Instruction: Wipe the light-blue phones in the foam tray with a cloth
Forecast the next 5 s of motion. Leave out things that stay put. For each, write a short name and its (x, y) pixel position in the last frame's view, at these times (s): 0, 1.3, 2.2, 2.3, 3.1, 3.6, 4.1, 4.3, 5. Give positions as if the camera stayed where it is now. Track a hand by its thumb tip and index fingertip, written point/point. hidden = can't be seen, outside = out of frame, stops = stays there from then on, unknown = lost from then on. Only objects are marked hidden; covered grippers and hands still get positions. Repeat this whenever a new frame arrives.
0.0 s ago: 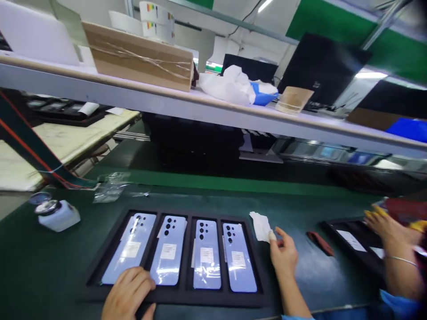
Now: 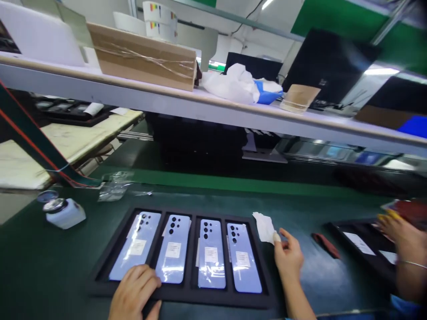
light-blue phone: (243, 257) (243, 257) (243, 257) (243, 257) (243, 257) (240, 243) (242, 237) (238, 234) (242, 234)
white paper sheet with handwriting: hidden hidden (261, 148) (265, 154) (342, 274) (280, 257) (277, 250) (272, 251) (270, 250)
right hand: (278, 236)/(281, 230) (261, 158)/(260, 162) (270, 140)/(268, 141) unknown

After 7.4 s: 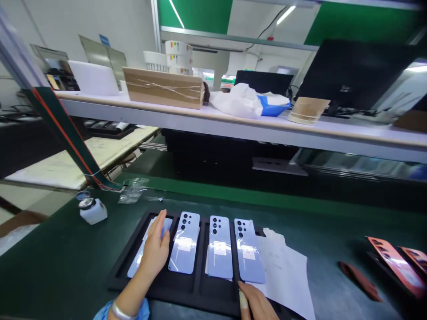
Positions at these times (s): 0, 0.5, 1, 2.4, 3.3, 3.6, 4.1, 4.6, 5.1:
light-blue phone: (143, 249) (149, 248) (155, 231) (160, 216) (160, 216) (160, 216) (162, 230) (164, 233) (166, 235)
left hand: (169, 231)/(166, 212) (146, 233)/(143, 222) (157, 223)/(152, 211) (238, 261)/(252, 259) (247, 259)/(249, 260) (250, 266)/(249, 259) (161, 225)/(163, 214) unknown

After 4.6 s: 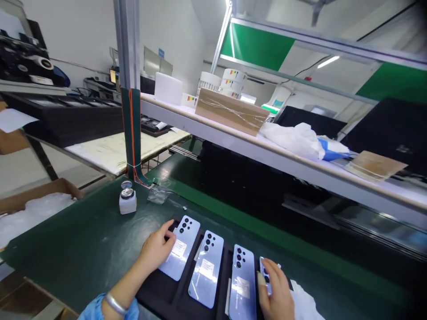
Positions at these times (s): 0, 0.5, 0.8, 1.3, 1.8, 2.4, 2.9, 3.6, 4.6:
light-blue phone: (183, 245) (185, 248) (186, 248) (187, 247) (181, 244) (178, 238) (203, 257) (213, 268) (212, 267)
light-blue phone: (206, 268) (206, 268) (206, 268) (206, 268) (208, 258) (213, 252) (220, 266) stops
right hand: (261, 274)/(261, 261) (215, 272)/(213, 259) (201, 282)/(200, 270) (166, 276)/(174, 284) (198, 275)/(205, 242) (206, 274)/(216, 236) (219, 273)/(232, 247) (234, 264)/(233, 247) (226, 262)/(231, 243)

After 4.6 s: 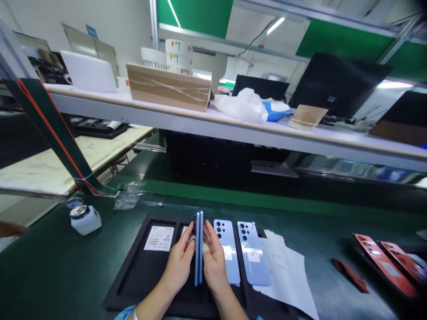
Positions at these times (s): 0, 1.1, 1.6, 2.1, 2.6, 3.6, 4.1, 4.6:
light-blue phone: (197, 248) (203, 246) (195, 253) (195, 253) (196, 240) (200, 256) (199, 261) (206, 268)
light-blue phone: (201, 248) (208, 246) (200, 254) (199, 255) (201, 241) (204, 255) (204, 260) (211, 266)
left hand: (196, 236)/(195, 221) (198, 236)/(195, 220) (195, 246)/(190, 227) (194, 246)/(193, 228) (195, 246)/(192, 224) (196, 278)/(188, 240) (195, 286)/(190, 241) (198, 294)/(205, 258)
right hand: (203, 240)/(206, 222) (207, 238)/(212, 226) (198, 249)/(203, 231) (198, 249)/(203, 229) (204, 244)/(209, 225) (213, 258)/(214, 239) (214, 263)/(214, 244) (211, 288)/(215, 256)

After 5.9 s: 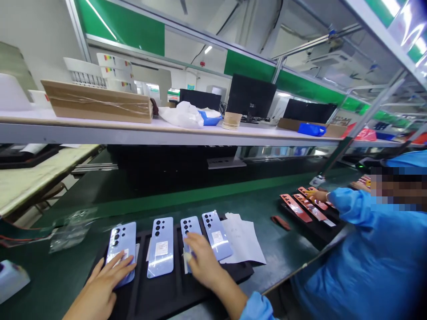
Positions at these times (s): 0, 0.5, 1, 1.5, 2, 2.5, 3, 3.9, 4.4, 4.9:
light-blue phone: (217, 235) (217, 235) (217, 235) (217, 235) (215, 230) (224, 223) (196, 232) (193, 237) (195, 236) (197, 230)
left hand: (110, 290)/(137, 264) (202, 249)/(203, 225) (199, 247)/(197, 224) (200, 248)/(197, 221) (196, 244)/(188, 214) (184, 246)/(177, 214) (186, 244)/(178, 214) (188, 230)/(183, 214) (190, 233)/(186, 216) (187, 237)/(182, 219)
right hand: (189, 255)/(184, 240) (215, 244)/(210, 227) (215, 244)/(213, 225) (216, 243)/(213, 224) (218, 242)/(218, 219) (226, 227)/(226, 218) (201, 229)/(201, 218) (197, 238)/(193, 225) (199, 244)/(193, 221) (204, 243)/(201, 225)

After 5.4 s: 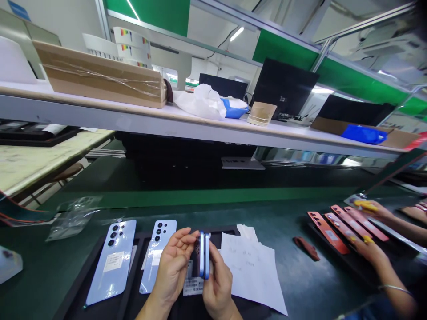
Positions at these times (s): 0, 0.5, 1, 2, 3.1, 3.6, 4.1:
light-blue phone: (201, 254) (205, 249) (197, 239) (195, 241) (202, 250) stops
light-blue phone: (207, 254) (212, 249) (201, 239) (199, 241) (207, 250) stops
left hand: (192, 250)/(187, 230) (199, 241)/(197, 232) (195, 242)/(191, 224) (192, 250)/(195, 221) (196, 261)/(197, 232) (199, 268)/(202, 232) (205, 272)/(204, 229)
right hand: (211, 268)/(211, 244) (205, 252)/(207, 229) (204, 252)/(207, 229) (202, 253)/(202, 228) (213, 264)/(211, 241) stops

